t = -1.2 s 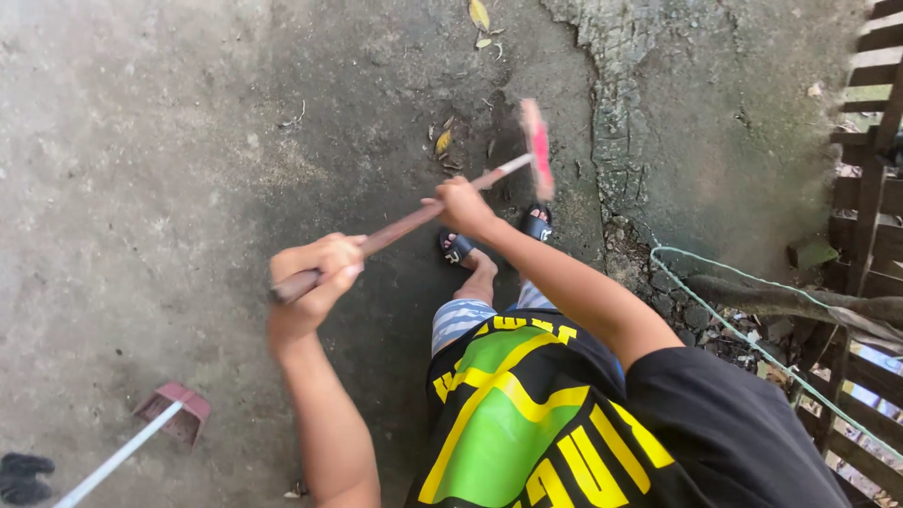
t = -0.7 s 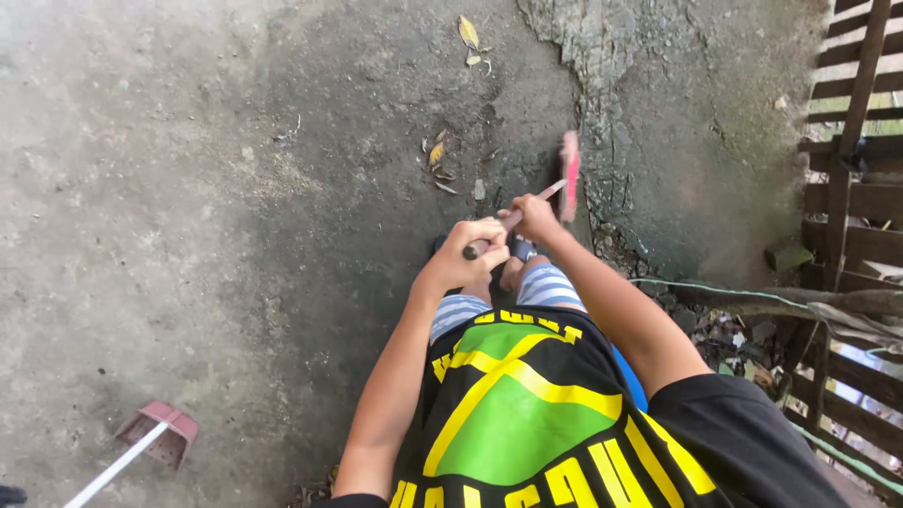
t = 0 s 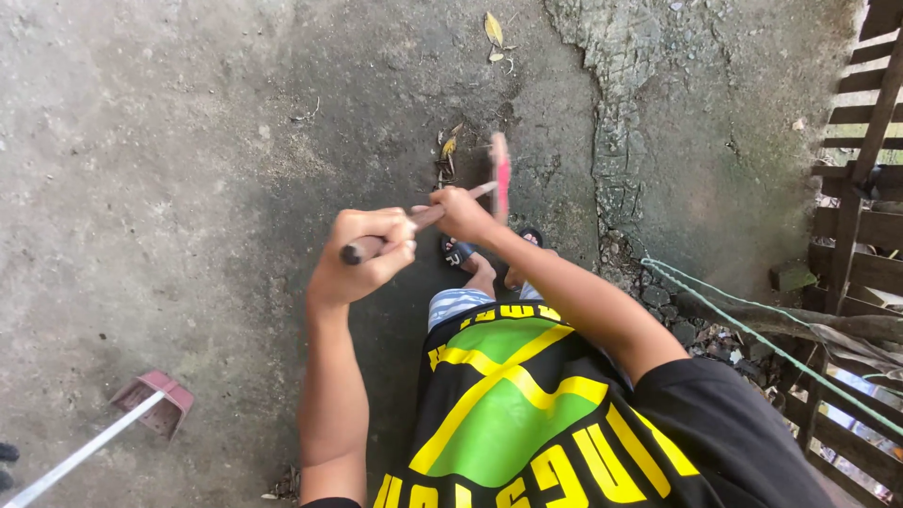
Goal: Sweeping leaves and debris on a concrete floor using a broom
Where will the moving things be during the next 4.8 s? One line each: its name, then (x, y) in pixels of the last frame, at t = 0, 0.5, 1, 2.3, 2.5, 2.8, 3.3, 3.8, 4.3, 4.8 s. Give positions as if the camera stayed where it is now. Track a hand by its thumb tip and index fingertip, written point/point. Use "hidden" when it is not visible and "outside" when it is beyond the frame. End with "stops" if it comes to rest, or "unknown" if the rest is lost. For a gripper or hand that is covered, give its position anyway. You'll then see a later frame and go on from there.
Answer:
pink broom with wooden handle: (440, 210) (413, 216) (324, 166) outside outside outside outside outside outside (237, 3)
left hand: (414, 244)/(378, 262) (385, 255)/(356, 266) (293, 223)/(247, 250) outside outside outside outside outside outside outside
right hand: (430, 219)/(435, 216) (416, 222)/(419, 220) (316, 174)/(334, 173) outside outside outside/(468, 3) outside outside (242, 8)/(266, 25) (273, 43)/(293, 57)

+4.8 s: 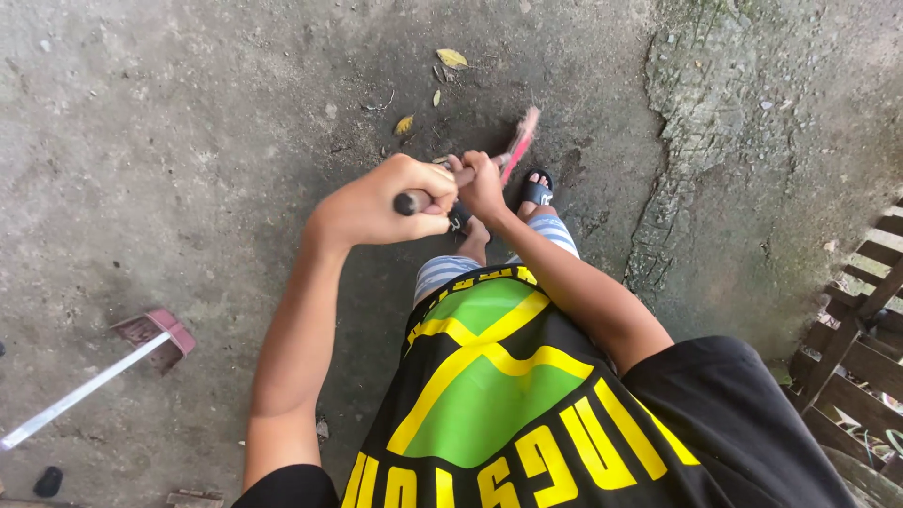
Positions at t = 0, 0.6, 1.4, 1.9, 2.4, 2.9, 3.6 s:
pink broom with wooden handle: (466, 175) (373, 132) (391, 160) (429, 150) (445, 168) (397, 137) (407, 161)
left hand: (447, 220)/(415, 221) (373, 218)/(352, 221) (372, 214)/(336, 221) (418, 210)/(377, 211) (420, 216)/(388, 211) (382, 201)/(333, 211) (383, 211)/(347, 211)
right hand: (449, 159)/(462, 174) (349, 107)/(384, 125) (377, 142)/(391, 161) (411, 127)/(424, 147) (434, 149)/(444, 167) (385, 124)/(397, 138) (403, 160)/(413, 164)

